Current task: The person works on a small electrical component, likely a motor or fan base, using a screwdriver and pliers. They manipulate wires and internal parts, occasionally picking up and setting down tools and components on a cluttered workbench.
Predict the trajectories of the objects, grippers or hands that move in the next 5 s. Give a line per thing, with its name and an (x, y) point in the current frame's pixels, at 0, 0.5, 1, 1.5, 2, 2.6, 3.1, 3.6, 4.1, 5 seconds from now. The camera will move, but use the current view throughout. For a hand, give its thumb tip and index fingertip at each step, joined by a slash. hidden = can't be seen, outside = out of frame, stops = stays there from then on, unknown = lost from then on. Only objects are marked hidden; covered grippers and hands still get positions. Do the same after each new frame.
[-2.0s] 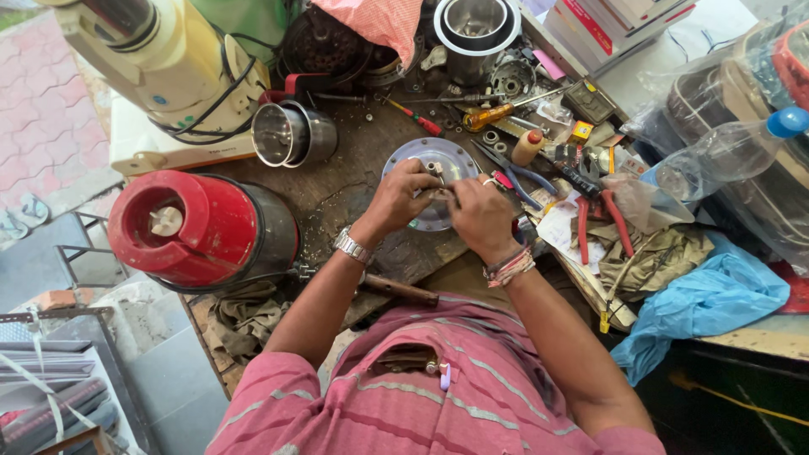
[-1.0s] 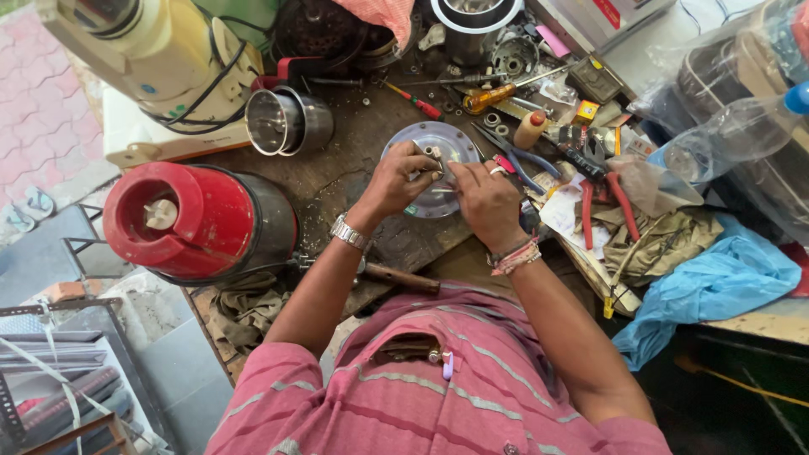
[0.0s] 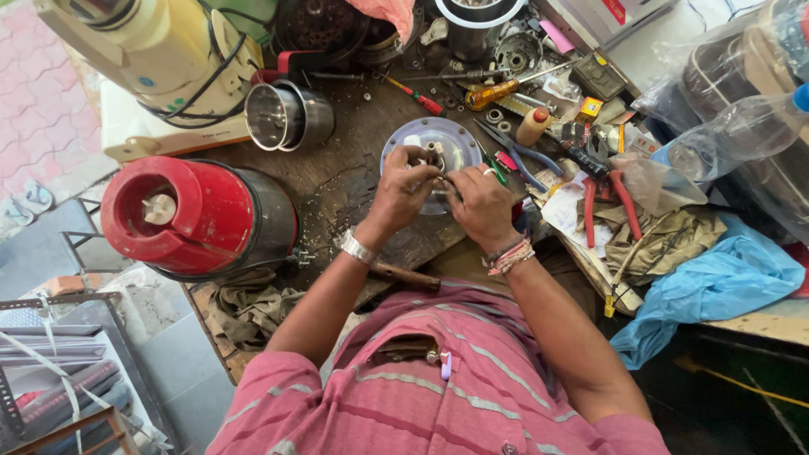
small green-handled screwdriver: (454, 186) (455, 185) (479, 196) (480, 198) (479, 197) (464, 185) (464, 179) stops
left hand: (435, 183)/(439, 172) (425, 182)/(426, 172) (426, 176)/(421, 173) (428, 174)/(423, 170) stops
right hand: (447, 185)/(448, 175) (438, 179)/(442, 173) (463, 196)/(464, 190) (464, 198)/(464, 194) (465, 197)/(467, 190) (455, 186)/(459, 172) (459, 181)/(462, 167) (458, 178)/(469, 162) (460, 177)/(468, 170) (460, 182)/(469, 171)

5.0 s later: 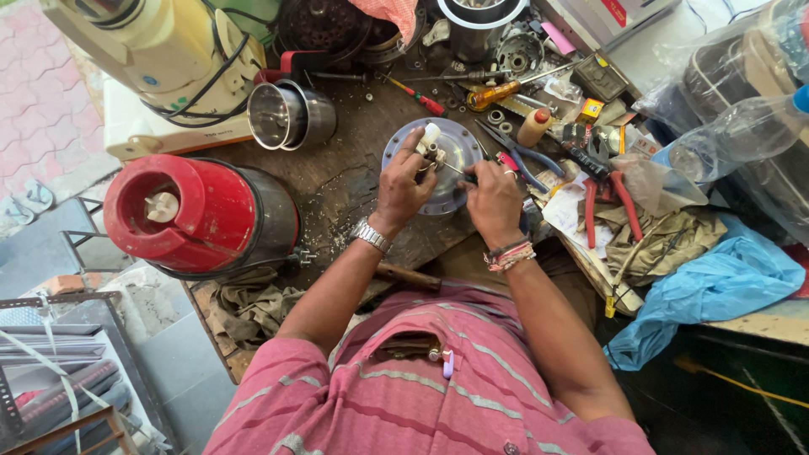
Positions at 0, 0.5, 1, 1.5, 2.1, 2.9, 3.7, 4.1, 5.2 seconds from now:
small green-handled screwdriver: (465, 176) (466, 174) (466, 177) (472, 179) (474, 180) (476, 182) (461, 184) (483, 180) (473, 181)
left hand: (432, 168)/(425, 164) (431, 168)/(425, 165) (430, 170)/(427, 165) (432, 170)/(429, 163) (436, 186)/(438, 176) (427, 180)/(425, 178) (430, 173)/(425, 170) (433, 175)/(424, 171) (444, 154)/(435, 131)
right hand: (462, 180)/(471, 169) (462, 182)/(472, 172) (459, 184)/(470, 175) (466, 184)/(474, 173) (445, 181)/(449, 182) (457, 173)/(463, 166) (454, 184)/(447, 153) (467, 187)/(474, 168) (472, 187)/(479, 177)

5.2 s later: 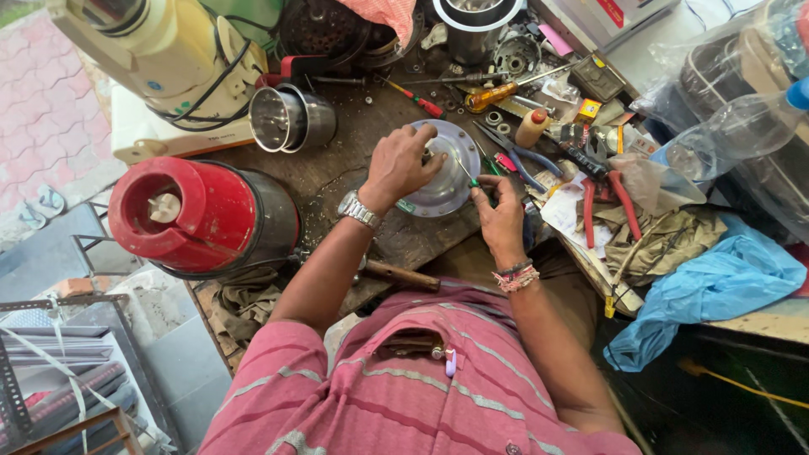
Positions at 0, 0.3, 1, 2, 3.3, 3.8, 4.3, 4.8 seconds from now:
round metal base with white fitting: (432, 168) (432, 167) (431, 159) (424, 149) stops
small green-handled screwdriver: (474, 183) (474, 184) (473, 173) (452, 141) (437, 134) (441, 133) (442, 131) (449, 141)
left hand: (445, 157)/(435, 134) (444, 154)/(435, 136) (430, 127)/(421, 110) (416, 107)/(414, 99) stops
right hand: (473, 190)/(480, 180) (472, 189)/(479, 178) (472, 178)/(477, 168) (446, 138)/(451, 132) (439, 129)/(449, 107) (440, 131)/(445, 98) (437, 134)/(441, 103) (436, 137)/(440, 134)

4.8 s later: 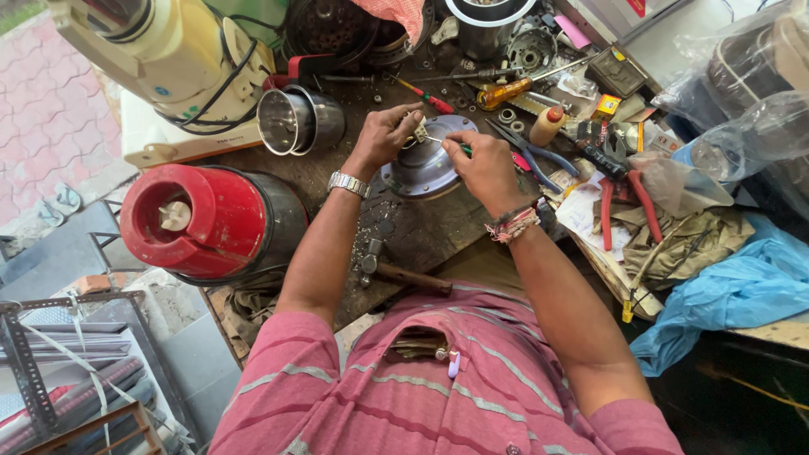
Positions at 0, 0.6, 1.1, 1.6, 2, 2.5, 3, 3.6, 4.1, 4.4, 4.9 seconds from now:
small green-handled screwdriver: (458, 147) (445, 143) (438, 142) (440, 142) (451, 145) (459, 150) (456, 152) (431, 143) (443, 141) stops
right hand: (444, 143)/(448, 139) (436, 144)/(444, 140) (436, 133)/(443, 111) (437, 137)/(439, 107) (437, 146)/(441, 133) (445, 145)/(446, 142) (440, 142)/(441, 146) (429, 150)/(435, 143) (432, 144)/(440, 116) (438, 138)/(441, 111) (435, 148)/(439, 116)

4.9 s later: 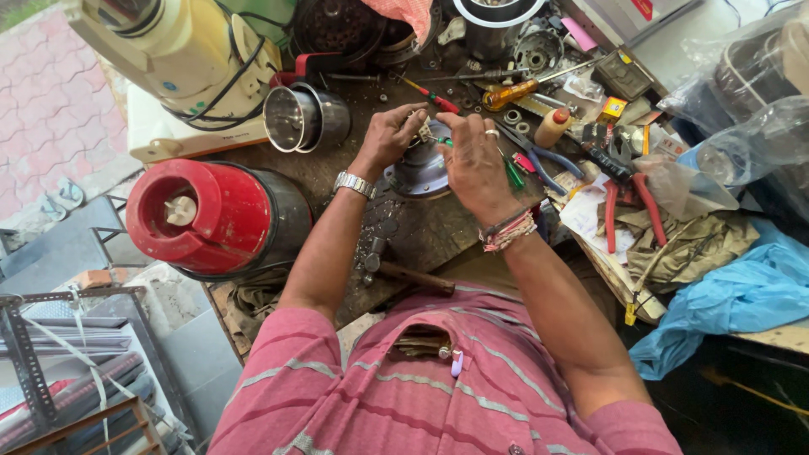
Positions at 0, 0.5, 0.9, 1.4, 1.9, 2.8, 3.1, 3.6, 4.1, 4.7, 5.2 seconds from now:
small green-handled screwdriver: (447, 143) (464, 150) (459, 151) (441, 158) (443, 149) (452, 148) (460, 154) (459, 154) (449, 149) (445, 148) (442, 150)
right hand: (441, 147)/(446, 115) (453, 148)/(457, 139) (446, 147)/(451, 140) (433, 160)/(442, 148) (443, 142)/(449, 126) (442, 150)/(448, 137) (449, 149)/(452, 145) (446, 147)/(448, 147) (437, 148)/(448, 142) (436, 152)/(443, 118) (433, 152)/(444, 118)

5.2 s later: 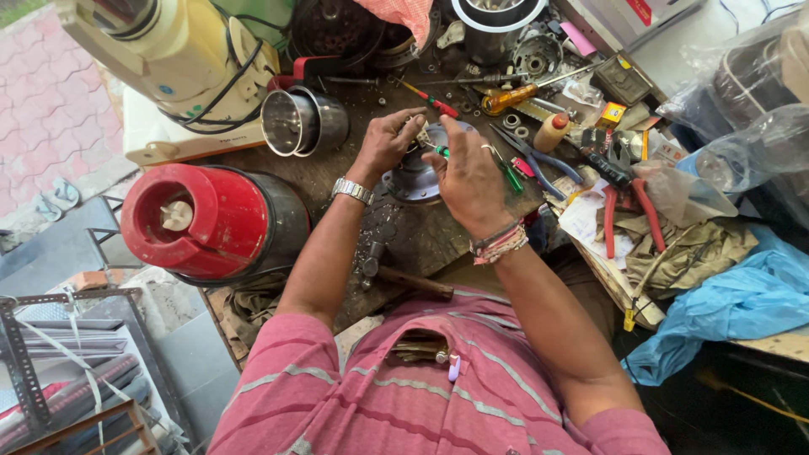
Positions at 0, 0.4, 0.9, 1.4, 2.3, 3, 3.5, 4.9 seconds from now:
round metal base with white fitting: (429, 162) (436, 169) (448, 171) stops
small green-handled screwdriver: (441, 150) (461, 161) (500, 180) (481, 174) (477, 173) (485, 193) (486, 192) (474, 183)
left hand: (421, 118)/(422, 109) (432, 131)/(430, 116) (459, 159)/(451, 127) (437, 179)/(432, 171) (445, 175)/(436, 173) (448, 177)/(441, 173) stops
right hand: (432, 153)/(443, 118) (468, 166)/(463, 148) (498, 188)/(503, 174) (467, 171)/(470, 158) (462, 173)/(467, 162) (478, 197)/(481, 184) (479, 195)/(481, 184) (474, 189)/(478, 181)

